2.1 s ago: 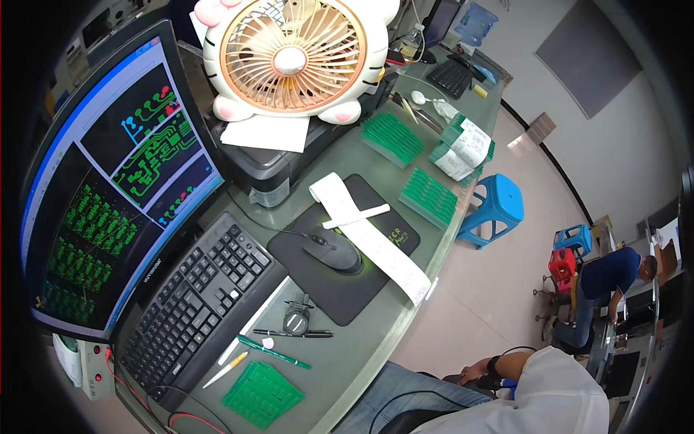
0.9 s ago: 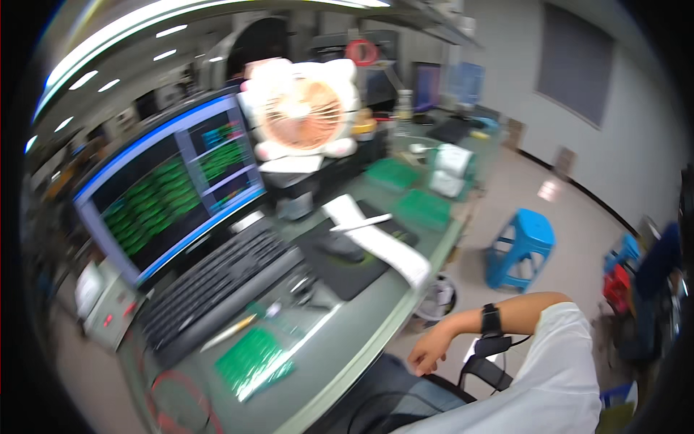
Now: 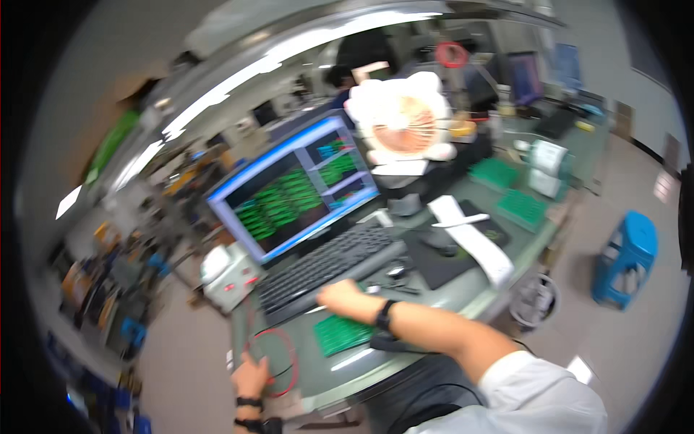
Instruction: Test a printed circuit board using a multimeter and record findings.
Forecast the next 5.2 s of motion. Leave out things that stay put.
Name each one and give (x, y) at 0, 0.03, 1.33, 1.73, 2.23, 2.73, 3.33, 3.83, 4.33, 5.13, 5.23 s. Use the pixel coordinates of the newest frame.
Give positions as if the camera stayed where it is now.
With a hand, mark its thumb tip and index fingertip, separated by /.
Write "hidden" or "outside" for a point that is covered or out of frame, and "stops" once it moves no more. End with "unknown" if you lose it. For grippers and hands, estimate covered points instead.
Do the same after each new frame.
small stack of green circuit boards: (343, 333) (343, 333) (343, 333) (343, 333) (343, 333) (341, 333) (343, 329) (343, 332) (356, 378) (343, 336) (337, 341)
red and black test probes: hidden hidden (282, 332) (282, 336) (274, 336) (277, 332) (274, 334) (274, 335) (270, 338) (308, 333) (308, 333)
white and yellow craft knife: (318, 309) (311, 310) (529, 309) (497, 323) (357, 321) (347, 323) (344, 309) (342, 324) (363, 366) (354, 322) (350, 327)
left hand: (263, 363)/(244, 359) (261, 365)/(241, 358) (267, 308)/(276, 308) (268, 314)/(278, 321) (257, 319)/(264, 322) (259, 317)/(266, 317) (256, 318)/(263, 319) (255, 319)/(263, 319) (255, 320)/(261, 323) (310, 332)/(295, 315) (336, 338)/(334, 325)
right hand: (330, 304)/(330, 303) (327, 306)/(327, 304) (498, 336)/(472, 346) (469, 359)/(449, 360) (351, 332)/(348, 334) (364, 347)/(348, 323) (353, 331)/(350, 310) (358, 348)/(345, 321) (386, 389)/(356, 362) (370, 352)/(346, 325) (361, 353)/(338, 329)

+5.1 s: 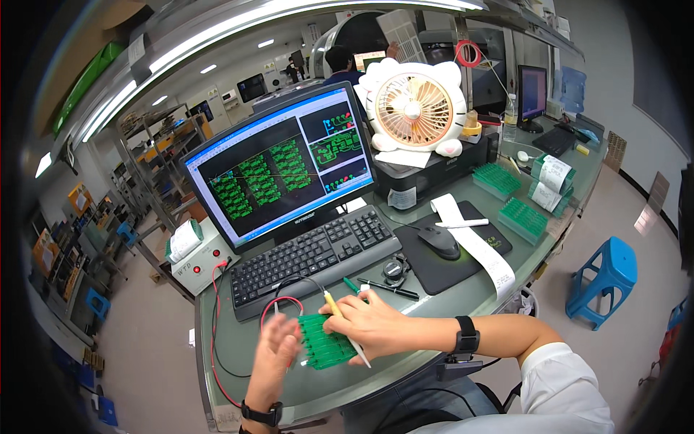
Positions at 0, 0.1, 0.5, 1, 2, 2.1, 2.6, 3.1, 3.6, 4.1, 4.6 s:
small stack of green circuit boards: (327, 341) (320, 345) (333, 345) (329, 349) (358, 341) (365, 328) (352, 344) (372, 354) (334, 363) (285, 352) (306, 342)
white and yellow craft knife: (346, 328) (341, 334) (370, 321) (344, 272) (375, 266) stops
long white printed paper strip: (477, 245) (477, 245) (477, 245) (477, 245) (471, 243) (475, 239) (362, 310) (355, 308) (334, 322) (299, 309) (323, 329)
white pen-shaped stick: (462, 224) (462, 224) (462, 224) (462, 224) (458, 184) (456, 181) (360, 270) (334, 257) (351, 255) (342, 298) (354, 306)
left hand: (290, 335)/(272, 313) (320, 344)/(317, 327) (333, 358)/(324, 349) (323, 361)/(320, 348) (340, 344)/(347, 336) (345, 329)/(353, 325) (333, 320)/(352, 323) (327, 331)/(359, 332) (311, 341)/(322, 329) (274, 335)/(281, 321) (307, 329)/(304, 320)
right hand: (357, 360)/(333, 329) (347, 360)/(324, 334) (344, 345)/(342, 312) (364, 262)/(362, 256) (461, 201)/(460, 194) (459, 205)/(453, 201) (366, 303)/(345, 289) (347, 288)/(337, 262) (349, 283)/(338, 273) (337, 329)/(331, 320) (347, 339)/(340, 334)

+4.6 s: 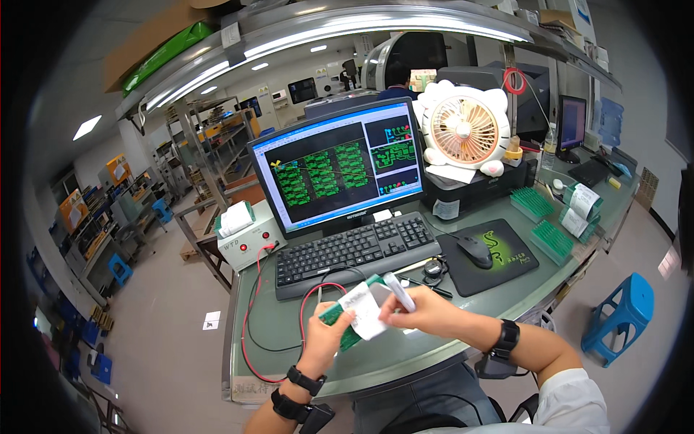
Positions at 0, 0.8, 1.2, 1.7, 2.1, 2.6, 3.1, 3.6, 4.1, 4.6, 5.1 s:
small stack of green circuit boards: (349, 320) (368, 347) (397, 337) (354, 340) (376, 328) (385, 323) (376, 305) stops
red and black test probes: (321, 299) (321, 299) (321, 299) (321, 299) (321, 299) (321, 299) (321, 299) (320, 299) (312, 303) (245, 291) (359, 206)
long white printed paper strip: (365, 311) (388, 344) (412, 337) (367, 335) (387, 325) (388, 322) (385, 297) (385, 297) (383, 300) (384, 302) (389, 299)
white pen-shaped stick: (399, 292) (379, 316) (412, 302) (413, 252) (385, 277) (379, 286) (376, 265) stops
left hand: (350, 311)/(347, 303) (378, 333)/(373, 322) (400, 329)/(397, 318) (348, 327)/(342, 319) (369, 317)/(359, 308) (382, 351)/(389, 327) (377, 325)/(378, 302) (321, 318)/(314, 316) (318, 318)/(304, 315) (258, 299)/(260, 308) (368, 291)/(356, 275)
right hand: (389, 320)/(382, 316) (395, 327)/(392, 314) (416, 327)/(412, 312) (413, 276)/(409, 258) (398, 298)/(388, 281) (384, 294)/(381, 277) (435, 291)/(430, 273) (408, 314)/(401, 301) (391, 301)/(386, 293) (384, 291)/(379, 287) (365, 226)/(366, 221)

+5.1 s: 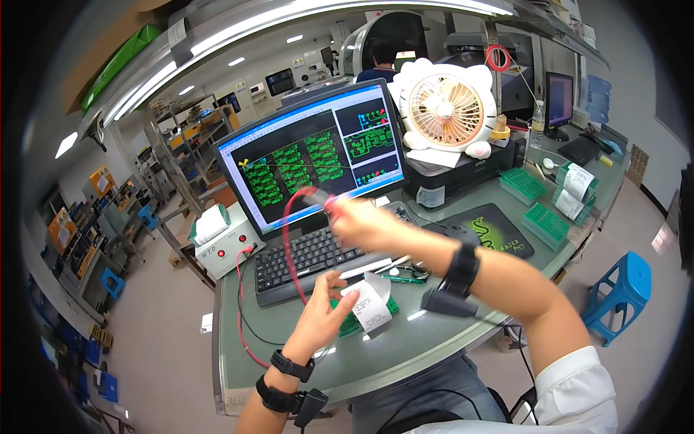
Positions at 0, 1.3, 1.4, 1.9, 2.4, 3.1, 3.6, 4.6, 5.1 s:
red and black test probes: (327, 204) (460, 214) stops
long white printed paper strip: (370, 303) (364, 289) (366, 290) (373, 331) (378, 334) (381, 327) (368, 305) (376, 312) (376, 312)
left hand: (346, 296)/(333, 278) (369, 325)/(362, 307) (373, 328)/(369, 313) (357, 349)/(358, 339) (381, 350)/(381, 332) (383, 356)/(387, 344) (382, 323)/(388, 320) (353, 362)/(335, 343) outside
right hand: (336, 225)/(339, 218) (358, 270)/(358, 263) (359, 268)/(356, 257) (383, 332)/(378, 326) (387, 308)/(383, 293) (375, 322)/(368, 292) (368, 290)/(369, 292) (403, 333)/(402, 307) (436, 315)/(422, 293)

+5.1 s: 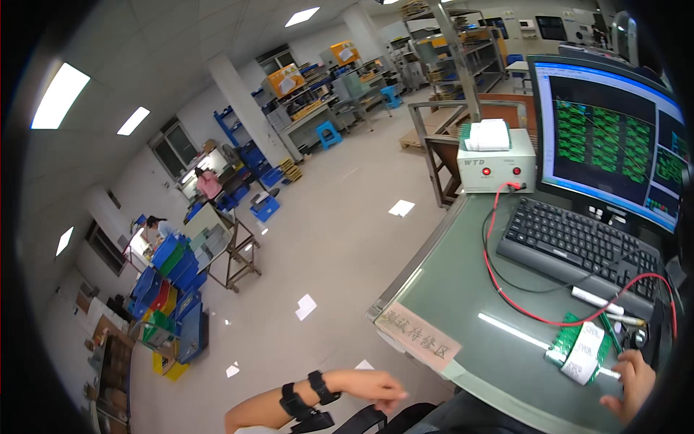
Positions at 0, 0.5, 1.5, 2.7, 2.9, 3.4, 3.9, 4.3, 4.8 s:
left hand: (404, 398)/(390, 408) (377, 428)/(367, 416) outside (483, 373)/(469, 381) (483, 365)/(468, 375) (503, 352)/(489, 367) (608, 408)/(591, 424) unknown
right hand: (603, 399)/(619, 370) (629, 366)/(625, 339) outside outside outside unknown

